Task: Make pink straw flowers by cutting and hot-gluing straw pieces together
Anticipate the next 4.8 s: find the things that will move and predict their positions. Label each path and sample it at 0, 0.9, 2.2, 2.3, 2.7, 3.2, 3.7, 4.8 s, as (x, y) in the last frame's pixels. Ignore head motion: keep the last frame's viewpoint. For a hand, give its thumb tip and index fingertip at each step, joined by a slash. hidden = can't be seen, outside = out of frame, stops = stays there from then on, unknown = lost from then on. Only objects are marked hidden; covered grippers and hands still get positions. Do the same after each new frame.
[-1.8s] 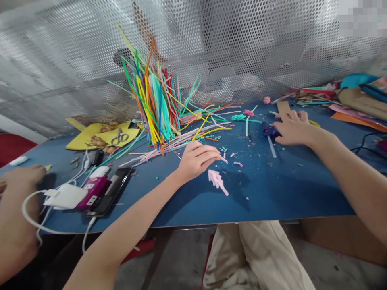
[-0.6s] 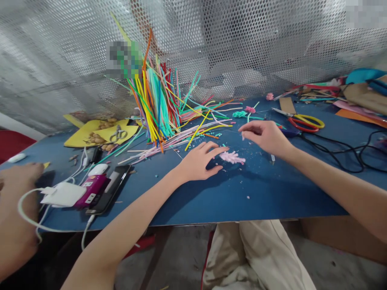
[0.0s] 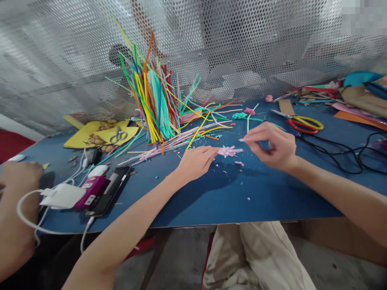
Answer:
pink pipe-cleaner flower sprig: (229, 151) (226, 151) (227, 151) (227, 151) (225, 150) (225, 149) (223, 145) (219, 142)
short pink pipe-cleaner piece: (242, 140) (235, 149) hidden hidden hidden hidden hidden hidden
red and yellow scissors: (298, 122) (298, 122) (298, 122) (298, 122) (298, 122) (298, 122) (298, 122) (289, 106)
left hand: (214, 155)/(218, 151) (217, 156)/(219, 151) (218, 156)/(219, 152) (218, 157)/(220, 152) (217, 155)/(219, 150) (216, 154)/(218, 148) (213, 150)/(215, 145) (207, 147)/(210, 144)
right hand: (249, 143)/(245, 143) (243, 153)/(239, 154) (239, 151)/(238, 153) (238, 151)/(238, 152) (237, 152)/(237, 153) (236, 152)/(235, 152) (281, 111)/(282, 101) (272, 116)/(284, 114)

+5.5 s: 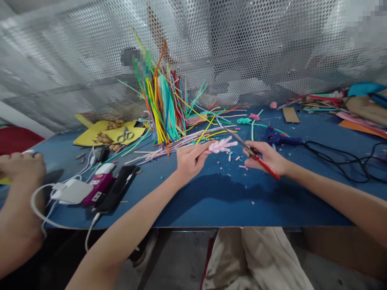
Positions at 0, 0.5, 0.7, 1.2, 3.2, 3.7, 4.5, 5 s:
pink pipe-cleaner flower sprig: (221, 146) (224, 148) (224, 149) (225, 150) (225, 143) (224, 141) (236, 154) (234, 153)
red and yellow scissors: (253, 154) (252, 155) (253, 157) (252, 157) hidden (313, 124) (316, 127) (316, 127)
left hand: (209, 151)/(213, 143) (211, 152)/(215, 146) (211, 153)/(216, 147) (212, 155)/(219, 148) (212, 148)/(216, 144) (215, 147)/(216, 141) (225, 158)/(227, 153) (225, 156)/(227, 152)

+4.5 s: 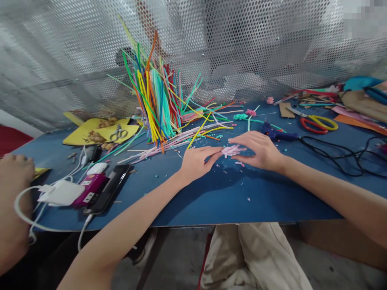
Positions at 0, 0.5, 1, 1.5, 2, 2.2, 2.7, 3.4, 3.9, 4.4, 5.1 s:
pink pipe-cleaner flower sprig: (232, 151) (230, 150) (226, 145) (227, 147) (228, 147) (241, 135) (224, 151) (225, 147) (226, 151) stops
left hand: (220, 155)/(223, 150) (220, 154)/(222, 149) (217, 151)/(219, 146) (218, 152)/(219, 149) (216, 152)/(217, 153) (213, 148)/(213, 150) (216, 152)/(218, 151) (217, 150)/(218, 148) (218, 154)/(221, 150) stops
right hand: (235, 157)/(228, 143) (236, 154)/(234, 145) (239, 146)/(237, 141) (239, 148)/(237, 146) (240, 146)/(239, 146) (252, 133)/(250, 134) (235, 154)/(235, 154) (239, 152)/(238, 148) (236, 154)/(237, 154) (235, 156)/(236, 156) (239, 150)/(236, 149)

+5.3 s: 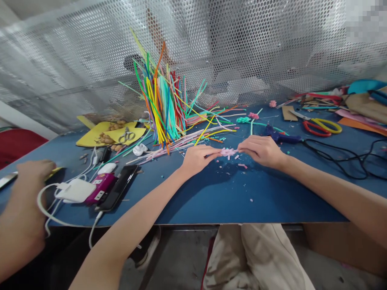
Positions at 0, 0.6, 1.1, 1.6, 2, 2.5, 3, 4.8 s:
pink pipe-cleaner flower sprig: (228, 152) (226, 150) (227, 149) (226, 148) (226, 148) (227, 148) (227, 148) (216, 138)
left hand: (220, 155)/(223, 152) (220, 154)/(222, 147) (222, 154)/(222, 148) (220, 153)/(221, 148) (220, 152)/(220, 149) (219, 151)/(220, 148) (218, 151)/(219, 149) (208, 144)/(209, 145)

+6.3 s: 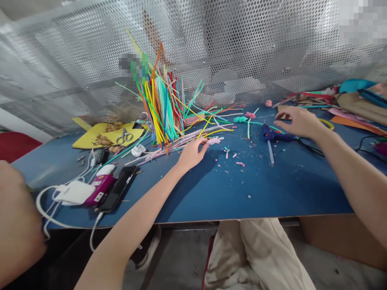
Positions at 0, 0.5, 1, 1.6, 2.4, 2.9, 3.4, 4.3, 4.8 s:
pink pipe-cleaner flower sprig: (214, 141) (214, 143) (215, 142) (213, 138) (224, 162) (226, 165) (213, 147) (216, 162) (219, 166)
short pink pipe-cleaner piece: (227, 155) (227, 155) (227, 155) (227, 155) hidden hidden hidden (215, 144) (218, 147)
dark blue hot glue gun: (272, 135) (273, 135) (272, 134) (272, 134) (272, 134) (272, 134) (272, 133) (259, 138) (254, 146)
left hand: (209, 145)/(210, 143) (211, 145)/(212, 143) (210, 145)/(211, 144) (208, 144)/(208, 143) (220, 156)/(221, 151) (223, 158)/(224, 156) (208, 145)/(210, 143) (210, 146)/(208, 146) (215, 149)/(212, 149)
right hand: (275, 124)/(277, 119) (281, 140)/(280, 134) (283, 129)/(274, 119) (235, 156)/(228, 152) (230, 155)/(231, 156) (230, 156)/(232, 155) (279, 136)/(277, 127) (262, 136)/(251, 150) (257, 144)/(252, 161)

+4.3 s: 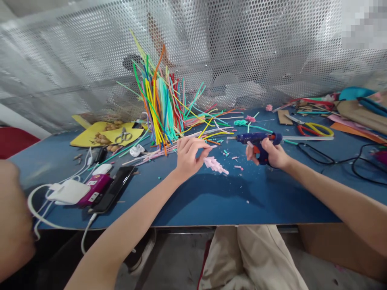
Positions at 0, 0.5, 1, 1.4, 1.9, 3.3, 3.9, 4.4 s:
pink pipe-cleaner flower sprig: (215, 165) (217, 169) (218, 170) (218, 171) (217, 173) (216, 174) stops
dark blue hot glue gun: (259, 143) (253, 150) stops
left hand: (209, 148)/(207, 149) (214, 152)/(211, 151) (213, 152)/(212, 152) (214, 152)/(212, 152) (214, 153)/(212, 152) (214, 153)/(212, 153) stops
right hand: (262, 140)/(251, 154) (257, 148)/(251, 165) (257, 150)/(253, 167) (257, 151)/(255, 165) (257, 152)/(256, 167) (257, 153)/(259, 167) (256, 154)/(258, 167) (254, 152)/(256, 168)

